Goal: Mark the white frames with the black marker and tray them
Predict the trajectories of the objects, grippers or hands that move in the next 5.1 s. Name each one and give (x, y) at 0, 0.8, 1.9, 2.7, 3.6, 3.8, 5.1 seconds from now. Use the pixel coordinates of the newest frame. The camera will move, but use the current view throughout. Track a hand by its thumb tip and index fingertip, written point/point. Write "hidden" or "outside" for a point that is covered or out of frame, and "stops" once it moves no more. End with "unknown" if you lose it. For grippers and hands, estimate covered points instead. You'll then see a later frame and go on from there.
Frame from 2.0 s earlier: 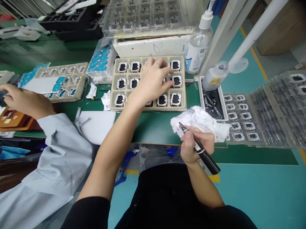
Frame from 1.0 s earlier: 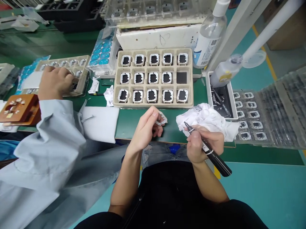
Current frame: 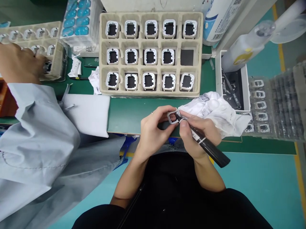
left hand: (178, 121)/(176, 111) (178, 121)/(176, 112) (179, 122)/(176, 112) (180, 123)/(177, 113) (184, 126)/(175, 113) (182, 125)/(175, 113) (181, 124)/(176, 112)

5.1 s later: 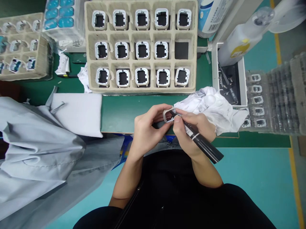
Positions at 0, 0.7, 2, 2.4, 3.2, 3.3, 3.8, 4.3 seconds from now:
black marker: (197, 138) (197, 136) hidden hidden (213, 146) (213, 145) (215, 146) (204, 138)
white square frame: (169, 115) (169, 115) (169, 112) (170, 75) (183, 50) stops
white square frame: (99, 20) (99, 20) (99, 20) (99, 20) (103, 19) (102, 15) (154, 92) (173, 113)
left hand: (178, 121)/(172, 109) (176, 120)/(172, 109) (182, 123)/(168, 105) (176, 86)/(170, 66) (112, 28)/(98, 15) (113, 31)/(98, 15) (169, 90)/(156, 77) (177, 122)/(178, 106)

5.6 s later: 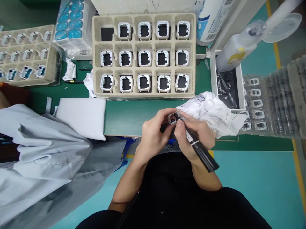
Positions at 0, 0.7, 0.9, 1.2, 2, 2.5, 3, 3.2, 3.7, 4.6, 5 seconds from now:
black marker: (196, 144) (200, 141) (198, 143) (200, 143) (200, 140) (201, 140) (201, 140) (203, 140) (204, 143) (201, 143) (200, 143)
left hand: (174, 122)/(177, 111) (176, 123)/(177, 111) (176, 123)/(177, 112) (176, 124)/(176, 112) (179, 125)/(174, 111) (178, 124)/(176, 112) (177, 124)/(176, 112) (180, 125)/(175, 111) (178, 124)/(176, 111) (175, 122)/(178, 112) (175, 123)/(178, 112)
right hand: (177, 120)/(177, 123) (179, 119)/(180, 121) (177, 119)/(176, 121) (178, 119)/(178, 119) (178, 119)/(179, 121) (179, 118)/(181, 121) (179, 119)/(180, 122) (179, 119)/(182, 124) (179, 122)/(185, 124) (179, 120)/(181, 123) (180, 119)/(180, 123)

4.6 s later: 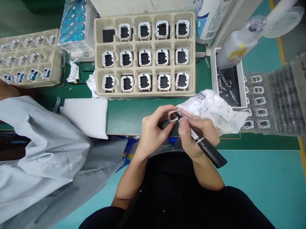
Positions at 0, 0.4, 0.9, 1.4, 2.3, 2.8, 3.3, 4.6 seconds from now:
black marker: (201, 141) (201, 140) (200, 137) (203, 144) (205, 146) (204, 149) (217, 150) (212, 145)
white square frame: (175, 115) (174, 115) (174, 116) (172, 116) (174, 116) (173, 116) (169, 116) (99, 50)
left hand: (175, 120)/(178, 110) (175, 121)/(178, 111) (177, 121)/(176, 109) (179, 123)/(174, 109) (185, 130)/(177, 109) (180, 127)/(178, 107) (179, 129)/(172, 106) (123, 64)/(101, 42)
right hand: (179, 118)/(182, 120) (180, 117)/(181, 121) (179, 116)/(181, 121) (178, 122)/(182, 124) (182, 126)/(184, 135) (181, 128)/(184, 133) (199, 130)/(194, 129) (189, 125)/(194, 127)

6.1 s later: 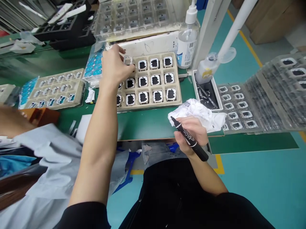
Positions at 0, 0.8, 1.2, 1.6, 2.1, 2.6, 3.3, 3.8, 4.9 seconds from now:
black marker: (190, 139) (188, 134) (188, 133) (187, 133) (186, 135) (186, 136) (187, 133) (187, 132) (188, 137)
white square frame: (128, 61) (164, 119) (166, 120) (166, 121) (166, 121) (167, 121) (167, 121) (167, 121) (164, 119)
left hand: (136, 73)/(125, 56) (176, 124)/(165, 112) (171, 123)/(168, 114) (169, 124)/(168, 115) (167, 123)/(169, 116) (169, 123)/(169, 115) (169, 123)/(170, 116) (170, 123)/(169, 116) (175, 130)/(168, 114)
right hand: (173, 133)/(180, 127) (169, 123)/(174, 121) (170, 123)/(172, 120) (170, 121)/(171, 119) (169, 121)/(169, 120) (169, 122)/(169, 120) (170, 120)/(170, 119) (170, 120)/(170, 121) (170, 125)/(170, 121)

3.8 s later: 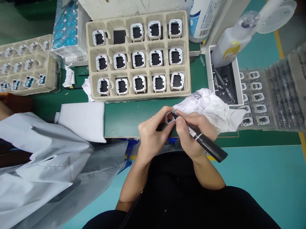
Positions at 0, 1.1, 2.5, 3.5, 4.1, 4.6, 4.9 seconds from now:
black marker: (199, 136) (201, 146) (196, 148) (203, 146) (201, 145) (201, 145) (203, 147)
white square frame: (171, 117) (168, 117) (170, 117) (119, 32) (117, 30) (114, 27) (111, 25)
white square frame: (137, 32) (137, 32) (137, 32) (137, 32) (138, 30) (133, 40) (126, 55)
left hand: (174, 119)/(174, 111) (181, 130)/(172, 109) (179, 131)/(175, 102) (137, 46)/(119, 28) (147, 43)/(138, 25) unknown
right hand: (176, 118)/(176, 120) (175, 125)/(177, 122) (173, 129)/(175, 126) (182, 124)/(189, 123) stops

